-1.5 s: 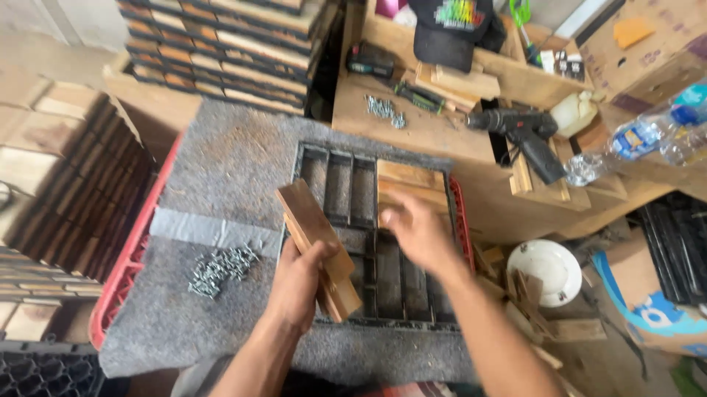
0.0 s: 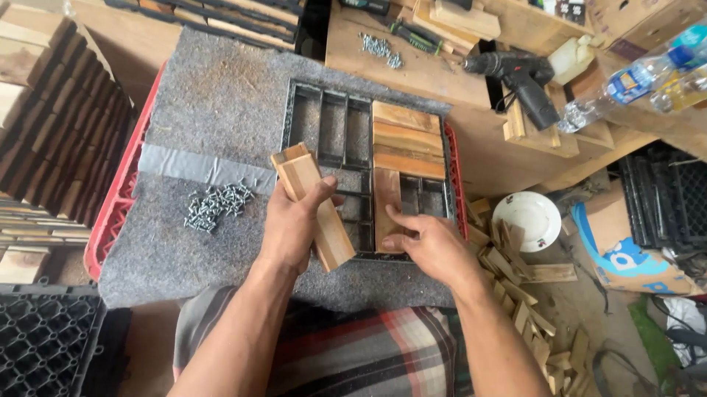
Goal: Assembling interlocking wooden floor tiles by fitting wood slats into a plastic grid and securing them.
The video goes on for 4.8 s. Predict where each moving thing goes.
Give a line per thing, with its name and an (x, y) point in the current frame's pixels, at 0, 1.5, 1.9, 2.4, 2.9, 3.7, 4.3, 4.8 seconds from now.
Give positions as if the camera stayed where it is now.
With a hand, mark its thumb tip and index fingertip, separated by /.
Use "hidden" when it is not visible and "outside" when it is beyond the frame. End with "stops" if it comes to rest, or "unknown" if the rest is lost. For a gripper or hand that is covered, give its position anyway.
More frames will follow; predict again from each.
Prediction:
cream and orange wood slat: (317, 213) (360, 228) (424, 220) (418, 220) stops
tan wood slat with gray streak: hidden hidden (347, 211) (347, 213) (350, 216) (364, 220) (454, 224) (442, 219)
left hand: (336, 176)/(318, 178) (346, 170)/(350, 185) (355, 172)/(341, 186) (366, 179)/(343, 187) (370, 185)/(348, 189) (357, 193)/(358, 181) (356, 187)/(355, 169) (358, 185)/(358, 165)
right hand: (378, 248)/(385, 224) (364, 261)/(374, 219) (433, 226)/(436, 218) (410, 262)/(409, 232) (411, 257)/(406, 233) (350, 257)/(377, 212) (475, 244)/(456, 214) (429, 244)/(446, 218)

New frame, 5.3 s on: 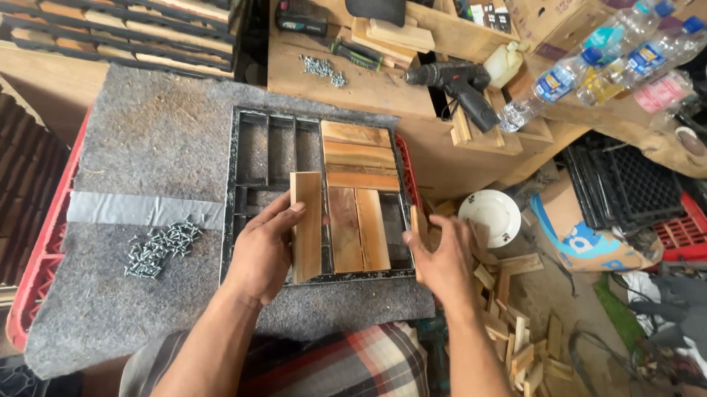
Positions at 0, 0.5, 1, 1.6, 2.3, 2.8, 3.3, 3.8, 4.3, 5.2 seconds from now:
tan wood slat with gray streak: (419, 237) (399, 230) (400, 227) (402, 214) (309, 193) (308, 147) (305, 146) hidden hidden (311, 144)
peach-colored wood slat: (306, 226) (307, 224) (310, 229) (264, 213) (242, 201) (250, 198) (261, 201) (293, 170) (288, 146) (282, 146)
left hand: (303, 202)/(303, 180) (303, 207)/(303, 185) (308, 208)/(307, 188) (261, 198)/(261, 178) (230, 181)/(227, 158) (239, 179)/(237, 157) (247, 188)/(249, 166) (230, 168)/(246, 156) (227, 167)/(244, 158) (245, 173)/(252, 164)
right hand: (414, 233)/(425, 216) (388, 229)/(403, 213) (388, 245)/(391, 215) (390, 240)/(417, 213) (332, 196)/(307, 177) (288, 168)/(312, 152) (303, 177)/(299, 149) (301, 176)/(275, 133) (262, 139)/(286, 122) (294, 176)/(289, 163)

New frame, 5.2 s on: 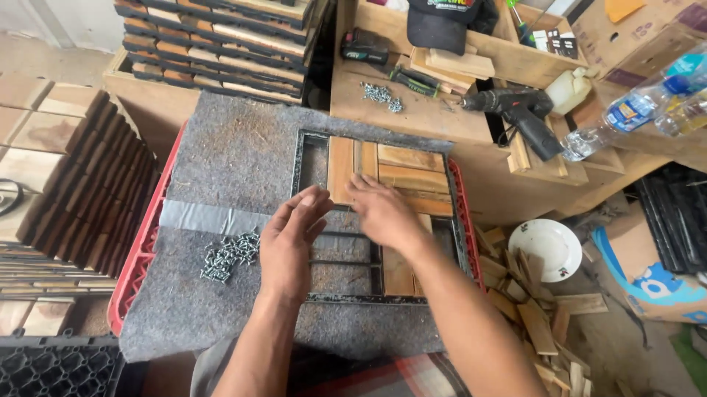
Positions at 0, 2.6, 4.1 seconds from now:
left hand: (314, 195)/(319, 186) (337, 240)/(337, 229) (410, 300)/(388, 249)
right hand: (352, 198)/(347, 184) (430, 230)/(430, 238) (383, 255)/(406, 206)

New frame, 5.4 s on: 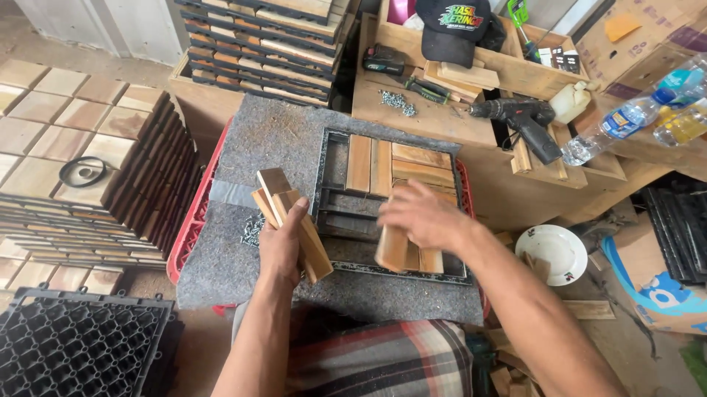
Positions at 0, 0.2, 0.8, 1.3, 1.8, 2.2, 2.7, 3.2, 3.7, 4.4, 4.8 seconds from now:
light orange wood slat: (393, 245) (363, 194) (350, 201) (347, 193) (354, 200) stops
grayish-tan wood slat: (282, 204) (283, 200) (287, 195) (288, 194) (360, 222) (372, 205) (347, 220) stops
wood slat with pale and brown ridged faces: hidden hidden hidden hidden (306, 204) (291, 205) (280, 202) (290, 200) (296, 214) (358, 221) (382, 228)
orange-brown wood slat: hidden hidden hidden hidden (287, 204) (283, 221) (273, 220) (279, 217) (284, 232) (333, 236) (316, 244)
left hand: (310, 200)/(296, 208) (310, 198)/(296, 206) (315, 198)/(300, 204) (298, 190)/(300, 200) (297, 197)/(312, 198) (282, 196)/(302, 200) (270, 196)/(282, 200) (277, 193)/(293, 197) (285, 205)/(297, 208) (341, 220)/(345, 214) (335, 216)/(330, 205)
right hand: (404, 233)/(376, 226) (375, 218)/(374, 189) (366, 222)/(366, 200) (347, 218)/(353, 200) (357, 243)/(362, 211) (363, 226)/(377, 195) (343, 234)/(342, 225) (378, 239)/(375, 219) (366, 250)/(371, 231) (358, 255)/(364, 218) (413, 247)/(387, 226)

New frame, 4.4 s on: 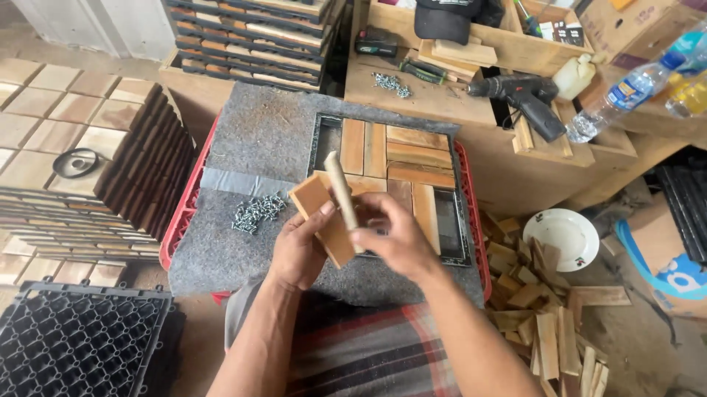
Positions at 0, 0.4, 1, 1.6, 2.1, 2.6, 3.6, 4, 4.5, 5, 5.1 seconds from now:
wood slat with pale and brown ridged faces: (344, 201) (373, 208) (347, 252) (343, 230) stops
orange-brown wood slat: (323, 221) (305, 229) (287, 221) (264, 217) (268, 217) (310, 216) (470, 222) (458, 232) (452, 219) stops
left hand: (330, 203)/(334, 198) (322, 198)/(319, 189) (296, 194)/(295, 187) (269, 189)/(265, 182) (273, 190)/(268, 184) (304, 191)/(318, 179) (424, 265)/(419, 215) (430, 279)/(422, 220) (425, 276)/(423, 220) (430, 280)/(426, 220) (432, 279)/(425, 220)
right hand: (347, 238)/(354, 201) (404, 228)/(377, 208) (374, 239)/(343, 228) (345, 247)/(347, 223) (354, 237)/(355, 230) (354, 228)/(355, 208) (455, 223)/(475, 219) (473, 249)/(443, 228) (440, 219)/(456, 202) (455, 254)/(454, 238) (453, 254)/(451, 242)

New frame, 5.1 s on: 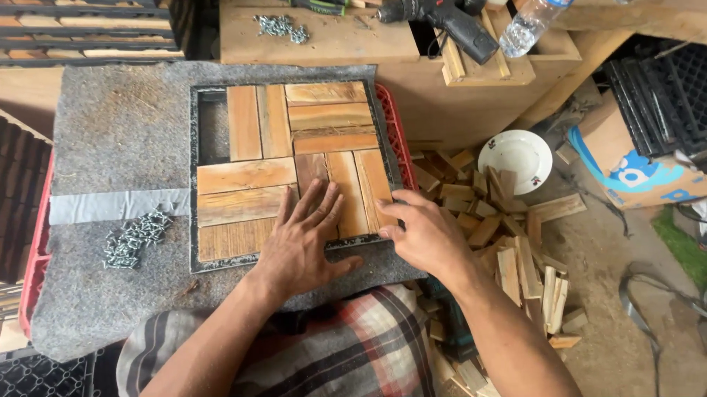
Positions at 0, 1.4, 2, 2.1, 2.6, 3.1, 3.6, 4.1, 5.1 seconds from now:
left hand: (361, 266)/(343, 198) (323, 282)/(322, 239) (365, 271)/(357, 201) (363, 270)/(355, 200) (360, 259)/(340, 200) (350, 265)/(339, 198) (347, 267)/(338, 200) (374, 266)/(358, 199) (554, 326)/(531, 279)
right hand: (380, 231)/(378, 215) (361, 222)/(377, 196) (395, 227)/(379, 216) (378, 200)/(370, 180) (332, 150)/(360, 59) (316, 149)/(352, 66) (338, 156)/(359, 81) (366, 177)/(401, 130) (502, 294)/(523, 285)

